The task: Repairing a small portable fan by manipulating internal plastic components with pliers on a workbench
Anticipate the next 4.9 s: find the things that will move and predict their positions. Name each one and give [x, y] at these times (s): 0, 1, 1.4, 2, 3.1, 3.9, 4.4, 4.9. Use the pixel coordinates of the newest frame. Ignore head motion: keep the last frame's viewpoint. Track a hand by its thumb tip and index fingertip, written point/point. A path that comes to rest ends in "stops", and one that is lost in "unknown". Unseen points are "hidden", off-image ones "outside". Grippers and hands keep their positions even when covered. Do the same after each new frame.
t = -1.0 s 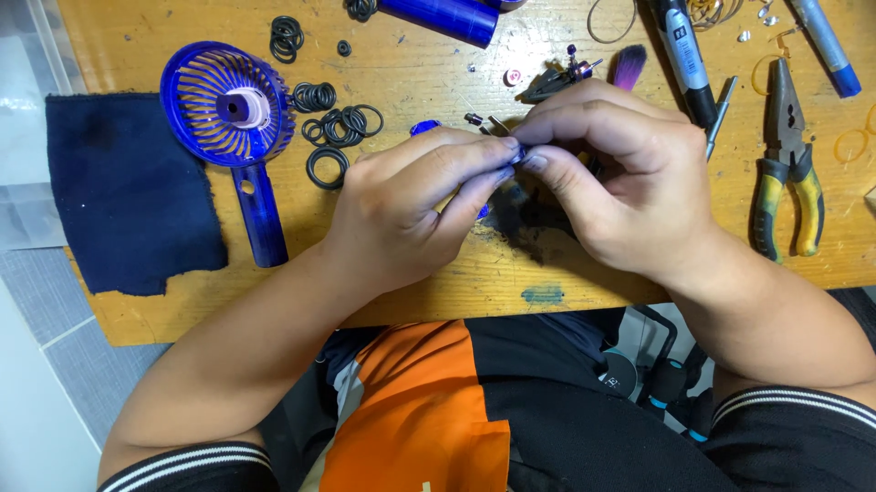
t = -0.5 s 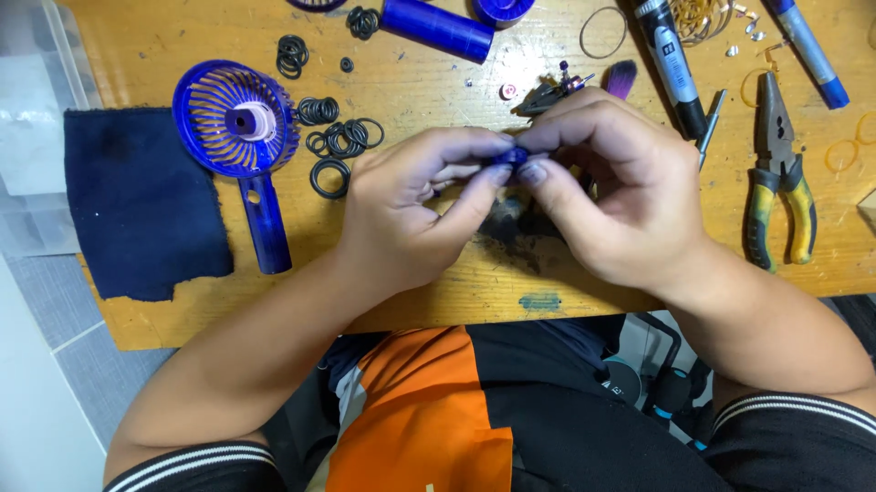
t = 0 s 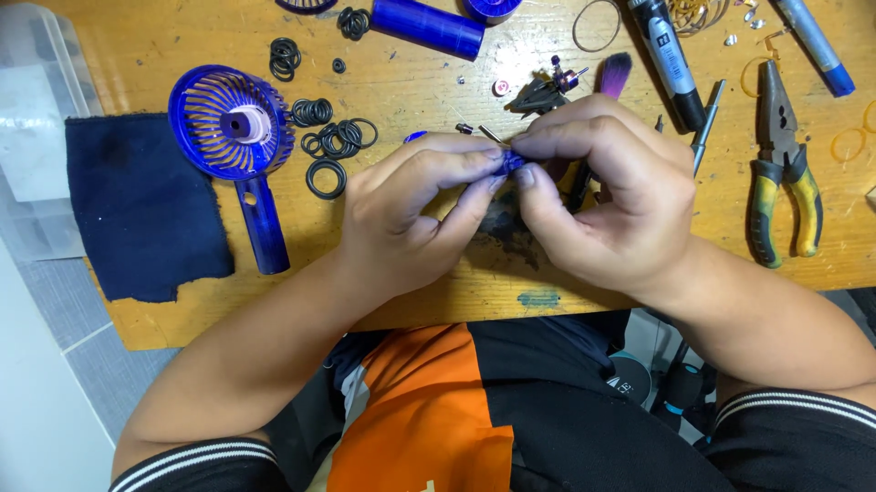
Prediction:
small blue cylindrical plastic housing: [467, 218] [467, 218] [467, 218] [467, 218] [467, 218] [467, 218] [466, 155] [476, 153]
left hand: [498, 171]/[492, 162] [498, 184]/[489, 177] [495, 178]/[490, 179] [492, 175]/[483, 182] [485, 239]/[457, 189] [477, 228]/[458, 195] [479, 172]/[468, 147] [476, 174]/[465, 116]
right hand: [522, 160]/[524, 143] [514, 172]/[522, 158] [516, 175]/[517, 164] [511, 169]/[509, 168] [569, 119]/[540, 112] [529, 177]/[508, 158] [546, 166]/[542, 148] [516, 188]/[518, 93]

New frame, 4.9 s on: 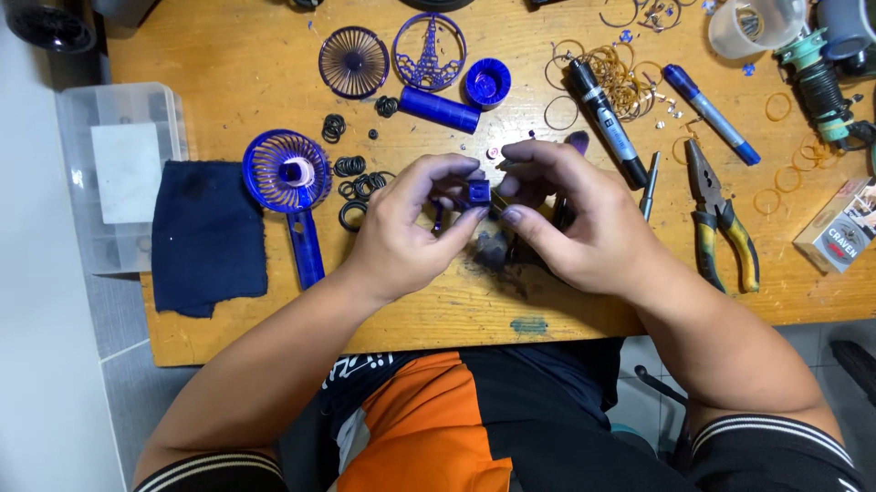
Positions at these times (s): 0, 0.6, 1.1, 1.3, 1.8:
small blue cylindrical plastic housing: [479, 193] [396, 140] [397, 148] [402, 148] [410, 150]
left hand: [479, 211]/[471, 166] [391, 149]/[386, 100] [383, 146]/[400, 129] [391, 150]/[408, 129] [396, 148]/[417, 131]
right hand: [509, 218]/[509, 151] [565, 154]/[552, 136] [550, 173]/[543, 159] [480, 216]/[490, 167] [475, 209]/[485, 182]

